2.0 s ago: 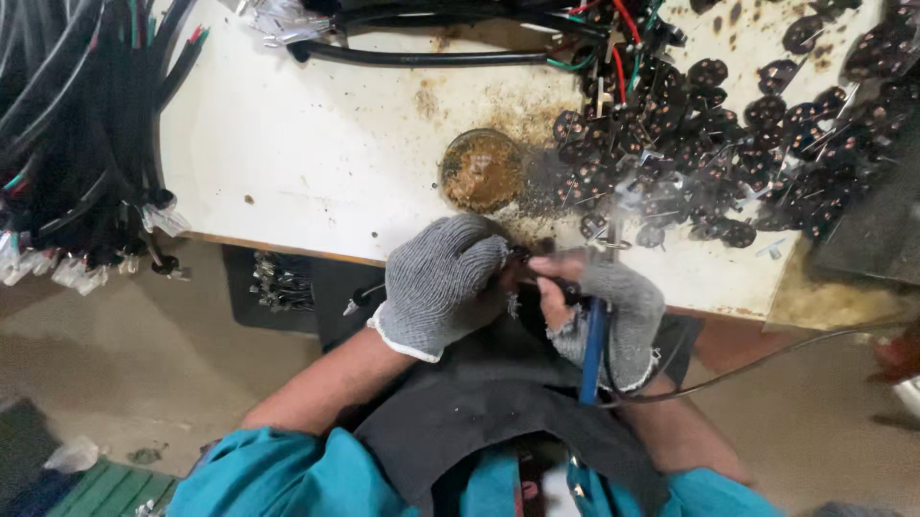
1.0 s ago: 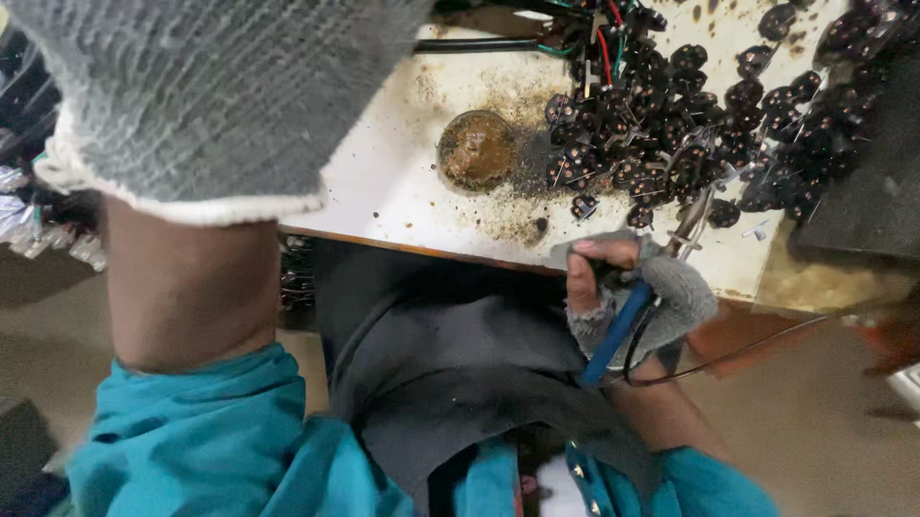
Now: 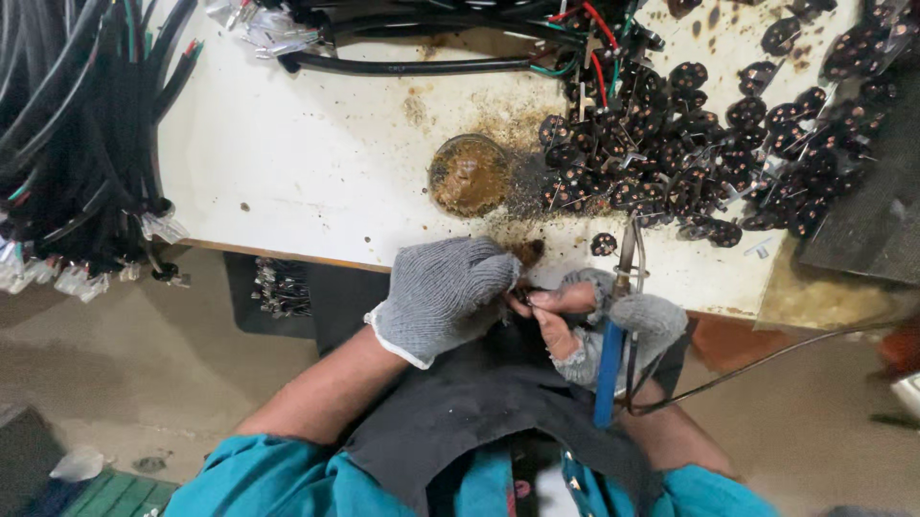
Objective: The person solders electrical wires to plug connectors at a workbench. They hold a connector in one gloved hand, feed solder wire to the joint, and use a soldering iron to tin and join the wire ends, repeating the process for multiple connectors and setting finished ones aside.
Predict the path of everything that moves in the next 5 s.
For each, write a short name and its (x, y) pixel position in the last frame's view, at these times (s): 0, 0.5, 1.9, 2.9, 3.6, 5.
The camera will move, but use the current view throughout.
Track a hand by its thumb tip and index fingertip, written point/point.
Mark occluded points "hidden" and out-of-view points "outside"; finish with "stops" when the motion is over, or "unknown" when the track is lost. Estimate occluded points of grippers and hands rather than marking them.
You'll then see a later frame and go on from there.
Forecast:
blue-handled soldering iron: (617, 323) (582, 265) (588, 311) (606, 322) (610, 287) (566, 288)
black cable with red and green wires: hidden hidden (339, 251) (447, 290) (446, 292) (424, 288)
round black plug connector: (604, 244) (532, 217) (517, 246) (517, 246) (517, 246) (506, 252)
left hand: (498, 299)/(504, 274) (501, 279)/(493, 262) (305, 285)/(322, 249) (482, 299)/(490, 277) (498, 305)/(490, 284) (476, 290)/(464, 268)
right hand: (541, 306)/(540, 291) (549, 244)/(543, 230) (504, 278)/(528, 262) (531, 292)/(532, 283) (526, 292)/(530, 287) (516, 266)/(526, 257)

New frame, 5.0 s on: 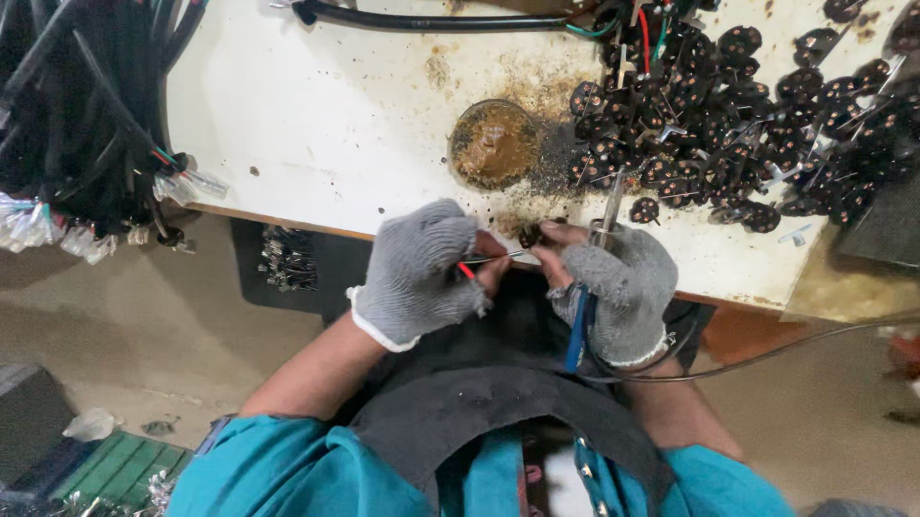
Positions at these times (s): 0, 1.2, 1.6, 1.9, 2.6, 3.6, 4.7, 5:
blue-handled soldering iron: (592, 276) (597, 335) (594, 333) (594, 333) (584, 334) (582, 331) (605, 283) (601, 274)
black cable with red and green wires: (446, 269) (473, 258) stops
left hand: (499, 273)/(488, 250) (514, 275)/(508, 249) (518, 270)/(511, 250) (521, 268)/(512, 246) (524, 268)/(515, 244) (528, 266)/(520, 239) (530, 259)/(524, 237) (516, 274)/(515, 234)
right hand: (540, 250)/(552, 242) (567, 320)/(572, 303) (560, 321)/(568, 306) (559, 325)/(567, 306) (552, 326)/(567, 332) (555, 311)/(573, 332) (563, 258)/(559, 244) (520, 273)/(546, 262)

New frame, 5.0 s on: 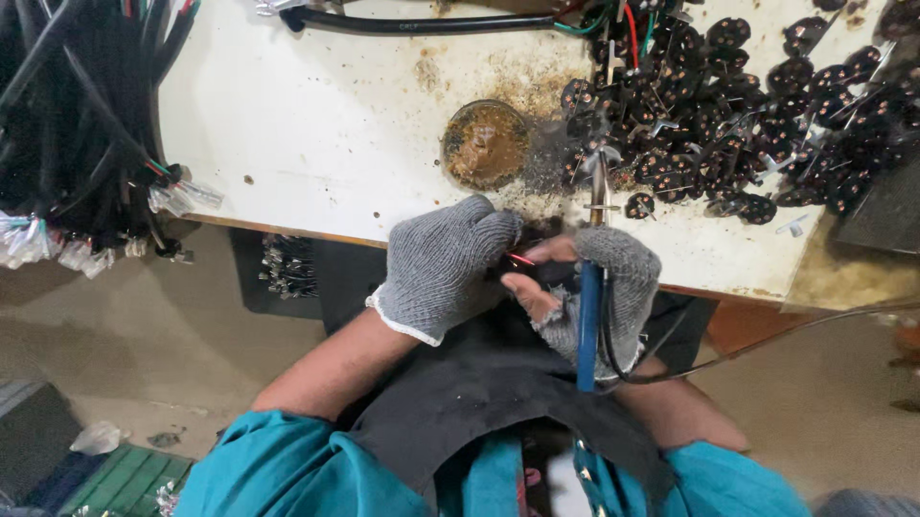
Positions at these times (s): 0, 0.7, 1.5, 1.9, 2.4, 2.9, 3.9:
blue-handled soldering iron: (592, 270) (628, 308) (651, 278) (631, 283) (624, 283) (617, 300) (577, 274)
black cable with red and green wires: (467, 258) (471, 283) (364, 190) (374, 170) (367, 176) (487, 287) (470, 264)
round black plug connector: (532, 233) (528, 220) (365, 106) (404, 95) (377, 89) (558, 255) (521, 233)
left hand: (509, 274)/(505, 234) (517, 288)/(515, 278) (427, 186)/(404, 197) (430, 170)/(411, 169) (425, 163)/(402, 171) (516, 325)/(508, 314) (505, 257)/(499, 240)
right hand: (512, 273)/(538, 261) (550, 291)/(549, 277) (579, 256)/(589, 251) (564, 250)/(571, 248) (562, 250)/(569, 245) (541, 271)/(555, 250) (540, 252)/(541, 234)

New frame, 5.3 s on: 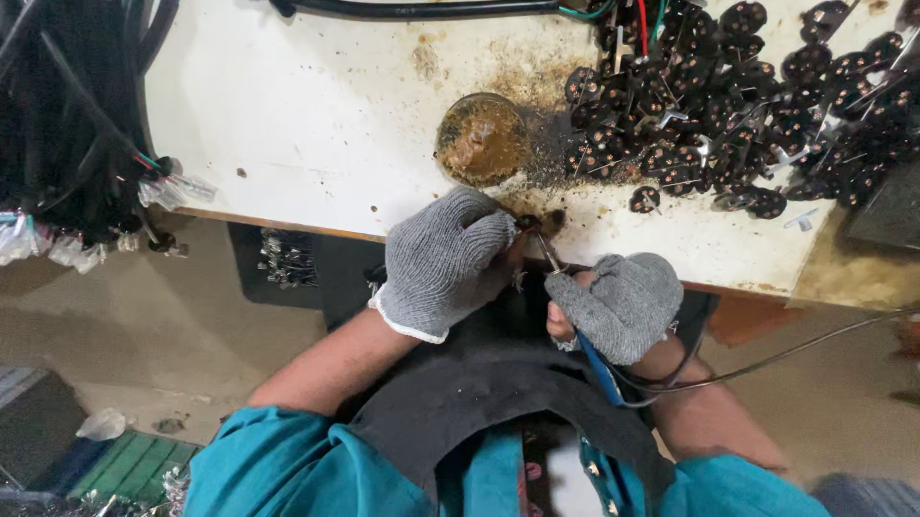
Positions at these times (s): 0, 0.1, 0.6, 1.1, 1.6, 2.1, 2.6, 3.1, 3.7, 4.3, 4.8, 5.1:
blue-handled soldering iron: (578, 319) (578, 321) (599, 323) (576, 320) (582, 321) (609, 273) (625, 281) (607, 268) (600, 271) (688, 247) (620, 273) (630, 284)
black cable with red and green wires: (453, 256) (455, 253) (455, 253) (455, 253) (454, 251) (456, 251) (457, 250) (457, 250) (427, 267) hidden hidden hidden
round black plug connector: (644, 200) (644, 200) (644, 200) (644, 200) (644, 200) (644, 200) (644, 200) (644, 200) (644, 200) (637, 195) (605, 201) (585, 204)
left hand: (522, 239)/(505, 240) (524, 237)/(506, 237) (520, 240)/(506, 236) (527, 238)/(511, 232) (523, 237)/(509, 235) (521, 238)/(509, 234) (518, 242)/(506, 233) (517, 247)/(503, 238) (426, 299)/(436, 263) (542, 330)/(537, 310) (512, 274)/(522, 249) (519, 258)/(512, 238)
right hand: (546, 305)/(565, 313) (544, 302)/(563, 318) (561, 307)/(566, 286) (545, 295)/(568, 326) (547, 287)/(561, 310) (586, 242)/(578, 256) (560, 253)/(557, 230) (556, 240)/(554, 228) (557, 250)/(556, 231) (648, 211)/(667, 205) (547, 269)/(556, 260) (568, 268)/(565, 251)

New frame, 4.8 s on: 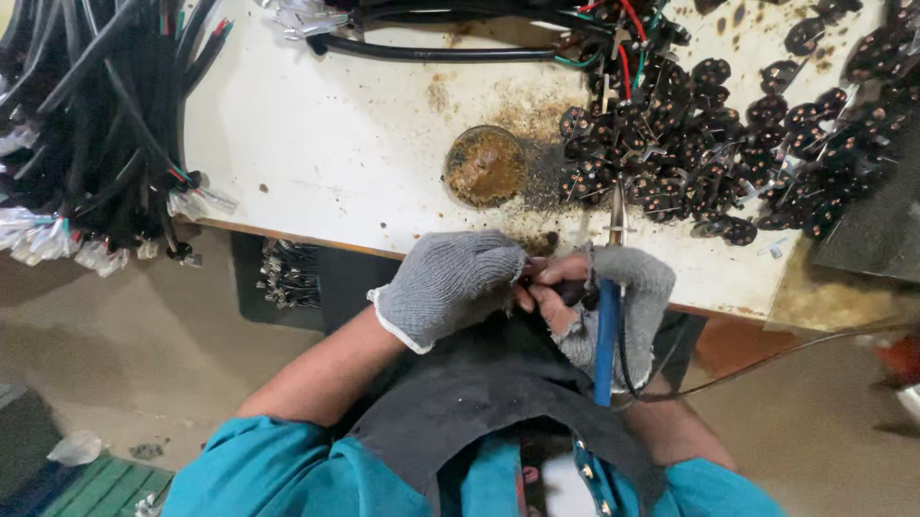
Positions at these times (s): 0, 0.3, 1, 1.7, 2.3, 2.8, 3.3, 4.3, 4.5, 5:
blue-handled soldering iron: (609, 294) (618, 305) (588, 274) (602, 289) (629, 304) (657, 316) (632, 297) (604, 282) (589, 283) (598, 321)
black cable with red and green wires: (137, 124) (137, 124) (137, 124) (332, 217) (497, 295) (491, 299) (484, 291) (387, 214) (384, 232) (469, 264)
round black plug connector: (595, 227) (578, 229) (537, 235) (537, 237) (537, 237) (537, 237) (537, 237) (536, 241) (534, 240) (524, 241)
left hand: (509, 293)/(519, 270) (516, 278)/(509, 259) (480, 316)/(474, 314) (150, 222)/(142, 191) (510, 313)/(524, 277) (520, 310)/(518, 287) (518, 300)/(519, 288) (440, 205)/(422, 208) (445, 220)/(425, 223) (502, 284)/(486, 249)
right hand: (542, 289)/(550, 281) (561, 288)/(559, 273) (528, 249)/(558, 242) (537, 260)/(565, 245) (540, 291)/(543, 279) (558, 299)/(564, 291) (539, 303)/(546, 296) (541, 250)/(566, 240) (534, 256)/(555, 254) (561, 330)/(581, 279)

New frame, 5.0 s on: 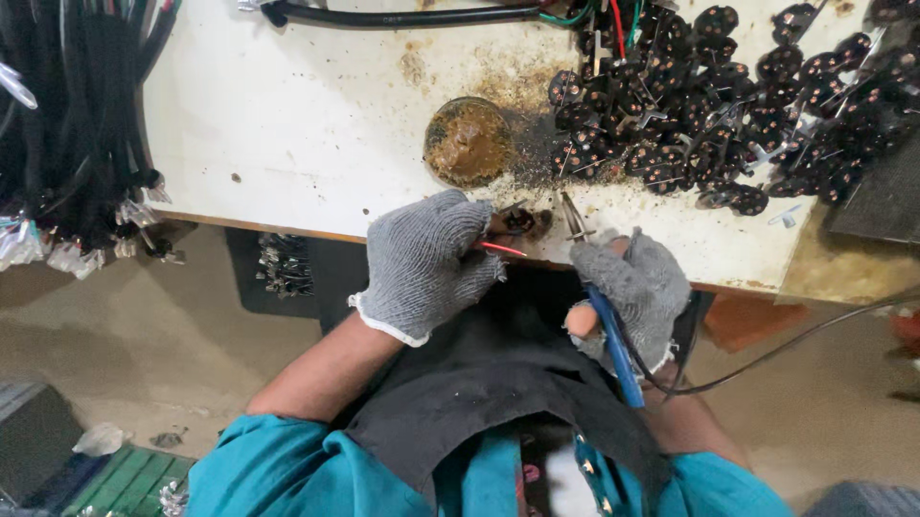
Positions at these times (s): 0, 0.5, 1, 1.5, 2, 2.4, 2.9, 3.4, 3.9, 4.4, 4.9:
blue-handled soldering iron: (599, 302) (589, 324) (568, 319) (581, 317) (583, 319) (572, 318) (575, 318) (587, 295) (591, 310) (617, 317) (613, 289)
left hand: (498, 266)/(480, 230) (505, 257)/(490, 234) (502, 257)/(496, 229) (507, 248)/(493, 228) (505, 246)/(498, 227) (510, 247)/(497, 227) (510, 250)/(500, 225) (510, 249)/(494, 227) (510, 251)/(494, 228) (509, 251)/(500, 223) (498, 265)/(486, 251)
right hand: (561, 312)/(581, 257) (552, 305)/(556, 283) (536, 295)/(558, 306) (546, 299)/(554, 286) (553, 302)/(554, 281) (540, 290)/(561, 316) (547, 313)/(546, 294) (556, 270)/(563, 257) (558, 287)/(563, 282) (580, 283)/(586, 278) (545, 285)/(553, 272)

